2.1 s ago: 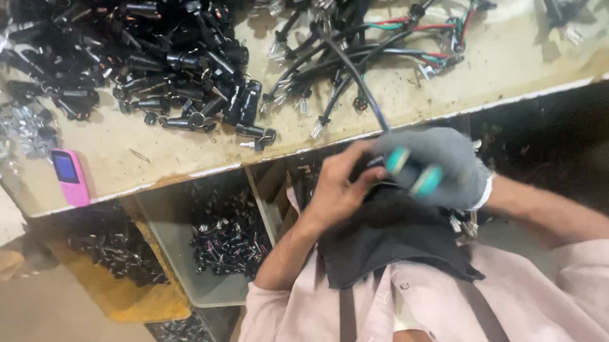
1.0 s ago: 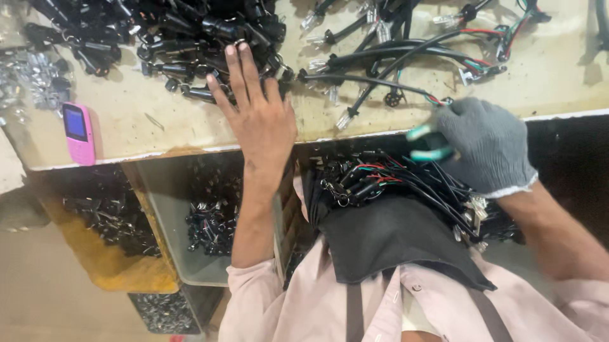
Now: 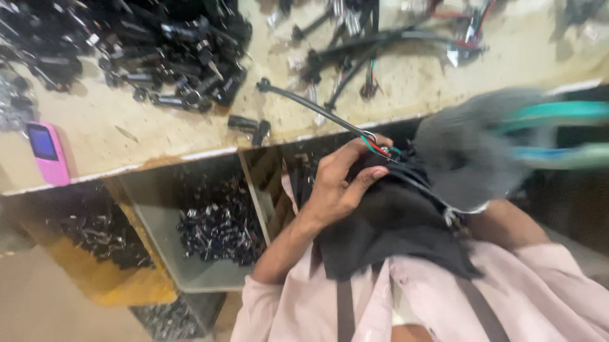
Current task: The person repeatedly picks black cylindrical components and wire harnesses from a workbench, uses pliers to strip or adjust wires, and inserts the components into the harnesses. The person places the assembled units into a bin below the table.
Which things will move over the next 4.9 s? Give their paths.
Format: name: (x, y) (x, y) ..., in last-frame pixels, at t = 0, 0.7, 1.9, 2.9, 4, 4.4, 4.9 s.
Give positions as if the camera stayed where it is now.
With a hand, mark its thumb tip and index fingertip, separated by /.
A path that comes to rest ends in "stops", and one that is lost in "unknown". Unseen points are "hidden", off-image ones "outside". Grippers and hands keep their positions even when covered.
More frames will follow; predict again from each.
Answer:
teal-handled pliers: (528, 136) (505, 91) (439, 127) (476, 111) (448, 92) (434, 73) (454, 120)
black wire harness: (322, 111) (368, 131) hidden hidden hidden hidden hidden
black cylindrical key switch: (371, 163) (408, 182) hidden hidden hidden hidden hidden
black wire harness: hidden hidden (379, 73) (373, 94) hidden hidden hidden
black cylindrical key switch: (244, 124) (244, 124) (351, 161) (368, 169) hidden hidden hidden
black wire harness: hidden hidden hidden hidden (393, 23) (357, 28) (359, 64)
black cylindrical key switch: hidden hidden hidden hidden (265, 69) (375, 142) (368, 144)
left hand: (385, 169)/(382, 144) (405, 200)/(407, 157) (364, 170)/(365, 140) (379, 177)/(371, 151) (251, 76)/(259, 37) (380, 144)/(389, 131) (386, 141)/(385, 122)
right hand: (422, 159)/(426, 159) (413, 124)/(417, 124) (398, 135)/(399, 131) (376, 149)/(382, 123) (440, 92)/(456, 76) (426, 83)/(430, 62) (424, 112)/(421, 116)

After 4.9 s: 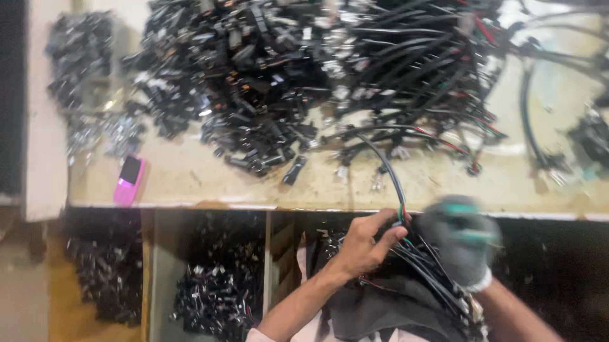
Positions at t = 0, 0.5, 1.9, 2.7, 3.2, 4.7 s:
teal-handled pliers: (461, 223) (452, 158) (444, 185) (428, 275) (430, 236) (414, 204)
black wire harness: hidden hidden (399, 141) (389, 175) (373, 170) hidden
left hand: (404, 231)/(404, 216) (410, 253)/(419, 218) (396, 250)/(403, 242) (386, 241)/(397, 226) (387, 242)/(393, 234) (321, 204)/(302, 187)
right hand: (437, 213)/(434, 216) (422, 150)/(426, 148) (446, 184)/(453, 174) (408, 274)/(405, 250) (408, 240)/(411, 234) (426, 205)/(431, 195)

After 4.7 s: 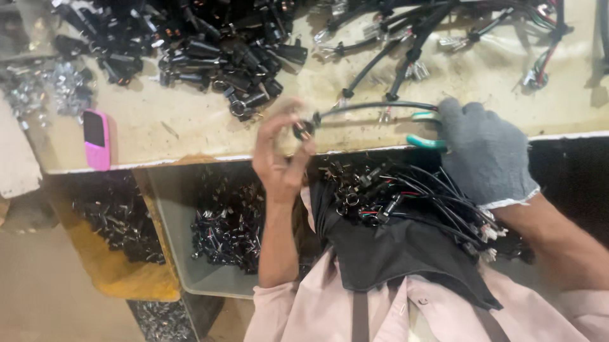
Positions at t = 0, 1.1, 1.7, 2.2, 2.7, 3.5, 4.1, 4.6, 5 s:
teal-handled pliers: (430, 130) (473, 162) (550, 180) (571, 125) (542, 67) (517, 142) (582, 150) (510, 2) (407, 82)
black wire harness: (381, 105) (387, 93) (344, 154) (372, 138) hidden hidden hidden hidden hidden
black cylindrical key switch: (303, 130) (384, 170) (388, 193) (407, 194) hidden hidden hidden hidden hidden
black wire harness: hidden hidden hidden hidden hidden (494, 33) (436, 78) hidden hidden
black cylindrical key switch: hidden hidden hidden hidden hidden (391, 172) (405, 174) hidden hidden
left hand: (318, 143)/(294, 126) (394, 176)/(402, 161) (408, 201)/(411, 173) (430, 213)/(412, 134) (349, 163)/(360, 144) (392, 184)/(400, 161) (414, 182)/(418, 154) (434, 234)/(483, 236) (238, 70)/(183, 36)
right hand: (446, 129)/(453, 117) (448, 153)/(449, 141) (503, 180)/(491, 183) (484, 159)/(479, 160) (510, 80)/(529, 79) (480, 133)/(481, 133) (460, 150)/(471, 142) (502, 19)/outside (413, 78)/(423, 51)

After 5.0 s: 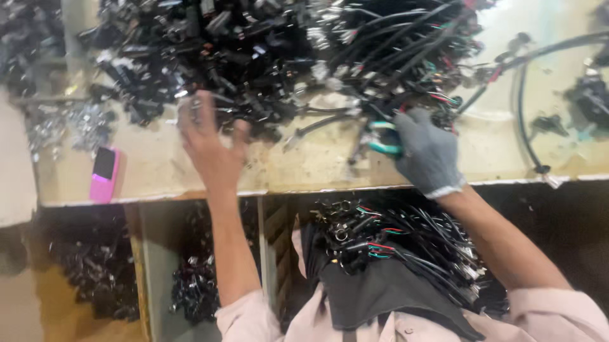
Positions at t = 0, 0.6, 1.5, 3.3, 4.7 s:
teal-handled pliers: (386, 138) (476, 147) (452, 171) (415, 104) (421, 160)
black wire harness: hidden (427, 129) (406, 119) (416, 241) hidden
black cylindrical key switch: hidden (239, 133) (374, 212) hidden hidden
left hand: (248, 122)/(208, 92) (256, 127)/(228, 117) (382, 220)/(388, 200) (334, 224)/(339, 210) (388, 219)/(396, 205)
right hand: (391, 135)/(398, 114) (452, 151)/(468, 139) (438, 175)/(441, 157) (434, 91)/(430, 73) (435, 172)/(439, 149)

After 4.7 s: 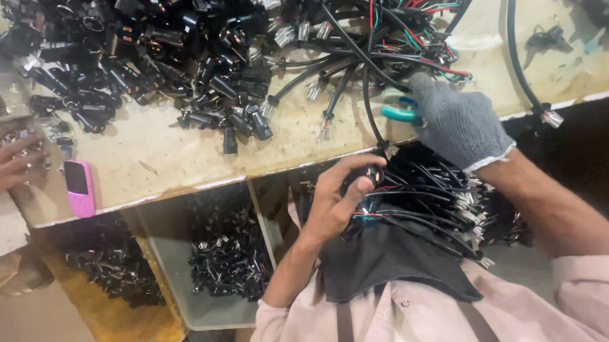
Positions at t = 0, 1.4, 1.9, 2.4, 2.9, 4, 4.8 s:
teal-handled pliers: (403, 105) (367, 115) (349, 148) (488, 84) (400, 106) (395, 180) (438, 155)
black wire harness: (360, 52) (422, 230) hidden hidden hidden hidden hidden
black wire harness: hidden hidden (329, 131) (441, 156) (441, 156) (441, 156) (428, 142)
black wire harness: hidden hidden hidden hidden (351, 69) (340, 107) (418, 222)
black cylindrical key switch: hidden hidden hidden (259, 128) (273, 127) (357, 180) hidden
left hand: (367, 184)/(376, 165) (364, 244)/(374, 220) (273, 151)/(231, 129) (274, 149)/(271, 119) (286, 135)/(278, 117) (368, 182)/(364, 162) (348, 220)/(357, 200)
right hand: (420, 116)/(421, 89) (381, 88)/(381, 79) (363, 133)/(353, 113) (440, 62)/(444, 51) (410, 109)/(415, 100) (387, 164)/(384, 155) (434, 147)/(443, 140)

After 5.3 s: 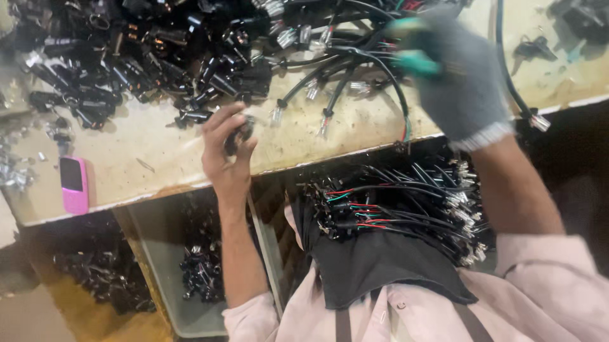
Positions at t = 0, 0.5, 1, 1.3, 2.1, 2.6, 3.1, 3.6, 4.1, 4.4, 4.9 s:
teal-handled pliers: (417, 48) (438, 137) (431, 104) (399, 168) (445, 180) (563, 143) (453, 80) (412, 125) (409, 198) (502, 198) (409, 89)
black wire harness: hidden (406, 52) (376, 63) (321, 125) (342, 121) (342, 142) (408, 186) (405, 186) hidden hidden hidden
black cylindrical key switch: (238, 135) (332, 176) (343, 183) (350, 187) (363, 188) (369, 195) hidden hidden hidden hidden hidden
black wire harness: hidden hidden hidden hidden hidden hidden (359, 62) (361, 60) (356, 109) (362, 128) (418, 214)
black cylindrical key switch: hidden hidden hidden hidden hidden hidden hidden (257, 92) (368, 189) (373, 199) (347, 200)
left hand: (261, 138)/(244, 119) (333, 173)/(346, 173) (344, 180)/(354, 160) (362, 184)/(360, 166) (372, 188)/(368, 171) (382, 198)/(381, 179) (356, 225)/(368, 185) (263, 102)/(260, 81) (380, 182)/(381, 168) (385, 198)/(383, 181) (321, 143)/(333, 121)
right hand: (396, 43)/(407, 31) (426, 120)/(430, 117) (409, 105)/(411, 103) (370, 189)/(368, 171) (395, 173)/(398, 163) (461, 150)/(457, 143) (426, 91)/(443, 86) (418, 122)/(424, 106) (392, 201)/(386, 182) (392, 198)/(393, 196) (402, 89)/(419, 87)

